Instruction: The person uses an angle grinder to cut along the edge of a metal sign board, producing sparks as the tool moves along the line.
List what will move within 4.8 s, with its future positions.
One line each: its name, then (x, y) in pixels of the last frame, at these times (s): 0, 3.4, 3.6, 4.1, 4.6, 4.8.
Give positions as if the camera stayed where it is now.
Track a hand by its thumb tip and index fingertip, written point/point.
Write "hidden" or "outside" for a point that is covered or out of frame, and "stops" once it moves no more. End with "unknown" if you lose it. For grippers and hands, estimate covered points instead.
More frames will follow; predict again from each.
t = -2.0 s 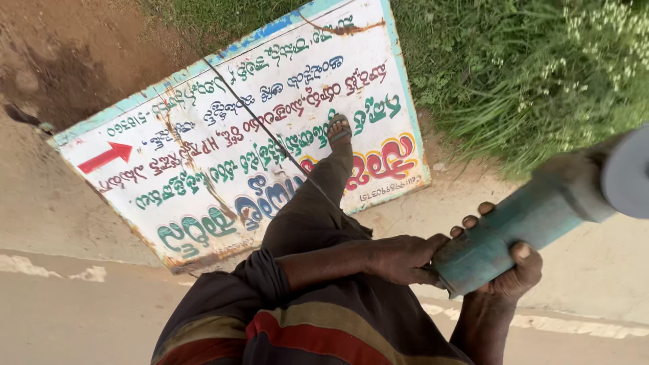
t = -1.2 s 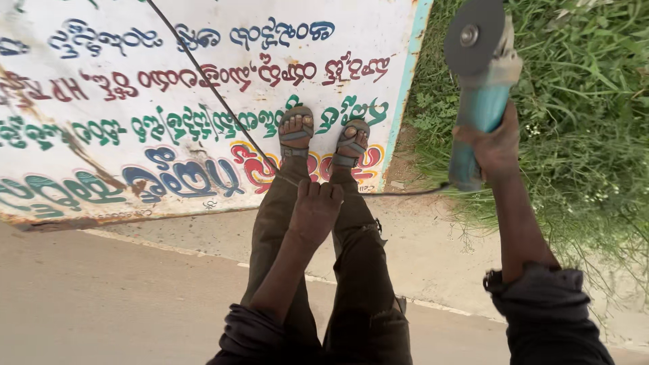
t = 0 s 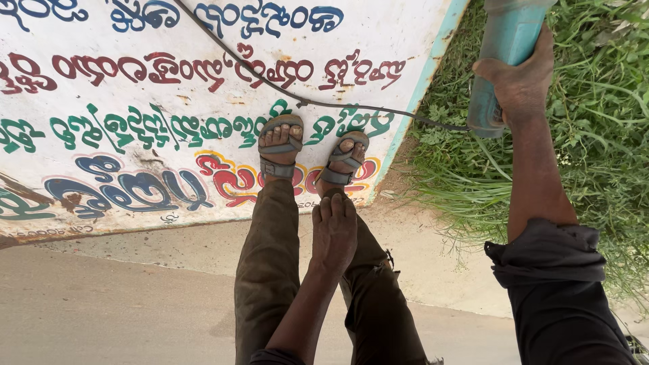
teal corded angle grinder: (509, 39) (534, 206) (529, 207) (530, 117) (558, 76) (560, 67)
left hand: (347, 217)/(344, 198) (392, 41)/(391, 33) (428, 199)/(421, 185) (453, 264)/(449, 248) (430, 253)/(427, 241) (428, 249)/(424, 238)
right hand: (481, 69)/(524, 23) (507, 231)/(512, 209) (505, 233)/(509, 210) (501, 149)/(534, 123) (532, 92)/(576, 53) (534, 86)/(577, 47)

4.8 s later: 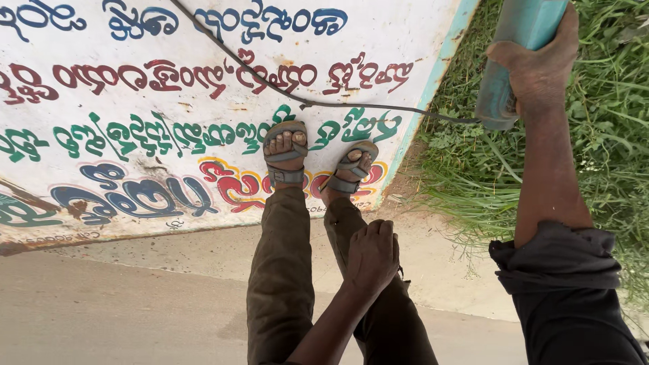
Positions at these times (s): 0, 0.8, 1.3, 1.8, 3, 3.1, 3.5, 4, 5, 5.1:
teal corded angle grinder: (524, 30) outside outside outside outside outside outside outside outside outside
left hand: (394, 237)/(390, 226) (398, 230)/(393, 218) (402, 230)/(396, 220) (401, 229)/(395, 219) (398, 224)/(392, 221) stops
right hand: (498, 54)/(541, 7) (508, 41)/outside (509, 31)/outside (509, 29)/outside (505, 32)/outside (506, 32)/outside (504, 32)/outside (526, 26)/outside (503, 29)/outside (504, 30)/outside

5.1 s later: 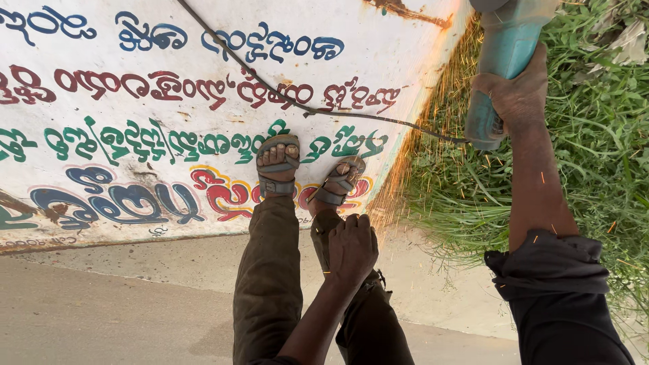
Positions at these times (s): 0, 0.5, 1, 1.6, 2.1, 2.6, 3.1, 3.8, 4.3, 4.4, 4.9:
teal corded angle grinder: (509, 49) (507, 44) (506, 47) (507, 46) (502, 47) (504, 43) (504, 45) (503, 49) (500, 52) (498, 54) (495, 51)
left hand: (369, 228)/(365, 226) (370, 229)/(365, 228) (371, 230)/(365, 231) (369, 231)/(364, 230) (369, 230)/(364, 231) (368, 231)/(363, 229) (368, 228)/(362, 226) (367, 228)/(362, 223) (368, 229)/(364, 225) (369, 229)/(365, 225) (402, 223)/(395, 202)
right hand: (477, 81)/(515, 45) (474, 76)/(516, 40) (473, 79)/(512, 45) (474, 78)/(513, 44) (473, 78)/(511, 45) (472, 76)/(509, 40) (473, 76)/(509, 43) (473, 82)/(509, 50) (469, 85)/(506, 54) stops

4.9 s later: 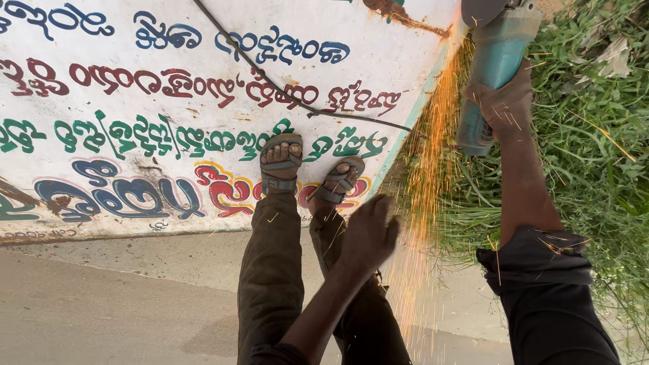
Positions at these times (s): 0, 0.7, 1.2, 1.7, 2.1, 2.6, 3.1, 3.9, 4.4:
teal corded angle grinder: (497, 59) (496, 63) (492, 68) (492, 61) (492, 63) (486, 69) (485, 67) (483, 67) (480, 69)
left hand: (400, 222)/(394, 201) (493, 244)/(488, 202) (459, 203)/(446, 170) (492, 153)/(470, 118) (477, 164)/(456, 130) (473, 165)/(463, 129) stops
right hand: (468, 90)/(502, 63) (466, 90)/(501, 63) (463, 99)/(499, 72) (463, 90)/(497, 67) (462, 91)/(497, 67) (456, 98)/(497, 72) (455, 97)/(493, 72) (456, 98)/(491, 72) (454, 100)/(488, 74)

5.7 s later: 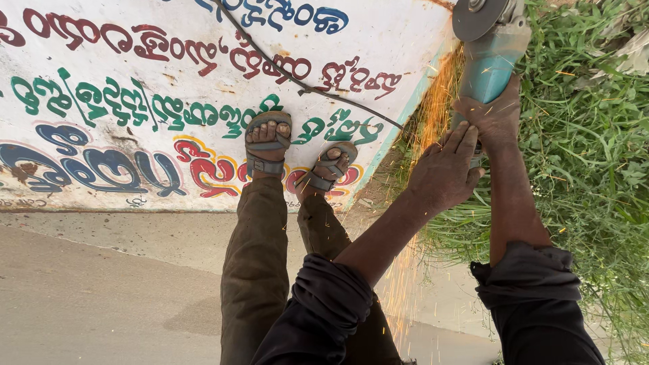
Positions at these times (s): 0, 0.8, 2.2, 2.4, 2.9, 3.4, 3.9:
left hand: (480, 171)/(470, 127) (480, 172)/(460, 128) (475, 175)/(459, 139) (474, 175)/(458, 138) (471, 179)/(457, 141) stops
right hand: (459, 101)/(497, 72) (453, 99)/(492, 74) (451, 100)/(489, 75) (452, 101)/(489, 77) (450, 102)/(489, 75) (449, 102)/(487, 77) (447, 103)/(485, 79)

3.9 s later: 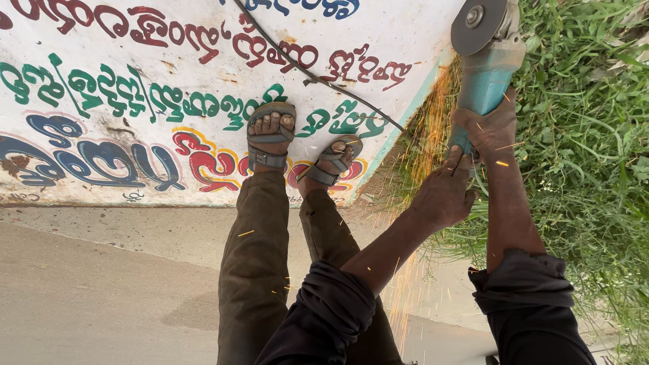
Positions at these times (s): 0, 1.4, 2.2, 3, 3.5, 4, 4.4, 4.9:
left hand: (476, 193)/(461, 154) (471, 196)/(458, 156) (468, 201)/(457, 161) stops

